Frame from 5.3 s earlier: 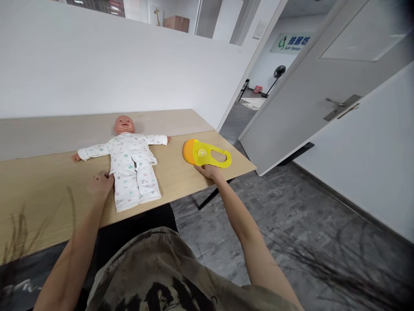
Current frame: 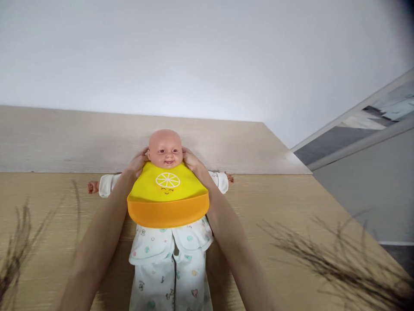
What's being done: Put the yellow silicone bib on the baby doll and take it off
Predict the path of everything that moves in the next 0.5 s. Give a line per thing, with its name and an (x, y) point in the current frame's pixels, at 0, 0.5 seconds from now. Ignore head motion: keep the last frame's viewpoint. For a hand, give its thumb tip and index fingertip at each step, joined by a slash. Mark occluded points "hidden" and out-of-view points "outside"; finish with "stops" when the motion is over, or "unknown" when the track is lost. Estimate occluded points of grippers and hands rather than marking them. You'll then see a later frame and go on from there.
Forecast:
left hand: (154, 159)/(153, 150) (152, 159)/(149, 140)

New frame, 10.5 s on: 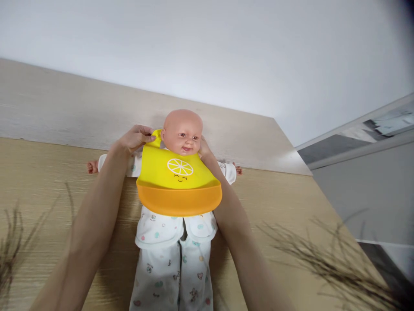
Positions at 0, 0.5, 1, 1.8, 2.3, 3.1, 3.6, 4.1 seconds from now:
yellow silicone bib: (179, 176) (179, 176) (175, 172) (173, 169) (174, 164) (171, 164) (175, 184) (178, 174)
baby doll in white pajamas: (177, 221) (178, 221) (177, 216) (174, 209) stops
left hand: (161, 138)/(158, 138) (164, 138)/(162, 136) (159, 134)/(158, 128) (156, 138)/(158, 133) (155, 139)/(152, 129) unknown

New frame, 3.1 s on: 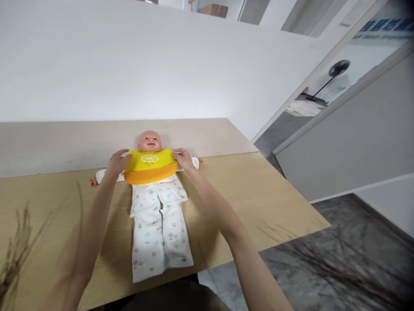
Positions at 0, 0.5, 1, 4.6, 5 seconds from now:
yellow silicone bib: (150, 164) (146, 171) (149, 166) (153, 187) (153, 187)
right hand: (174, 155)/(173, 152) (169, 178)/(170, 167) (169, 171)/(169, 163) unknown

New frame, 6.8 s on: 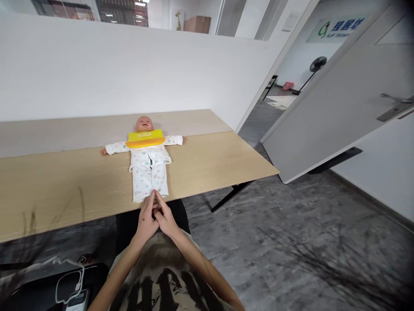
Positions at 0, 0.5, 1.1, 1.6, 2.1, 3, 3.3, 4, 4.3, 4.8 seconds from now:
right hand: (155, 213)/(154, 190) (155, 215)/(154, 191) (160, 211)/(157, 190) (155, 213)/(153, 194) (157, 210)/(158, 195) (154, 206)/(155, 200) (156, 208)/(151, 197) (157, 208)/(151, 190) (159, 208)/(152, 191) (163, 209)/(163, 194)

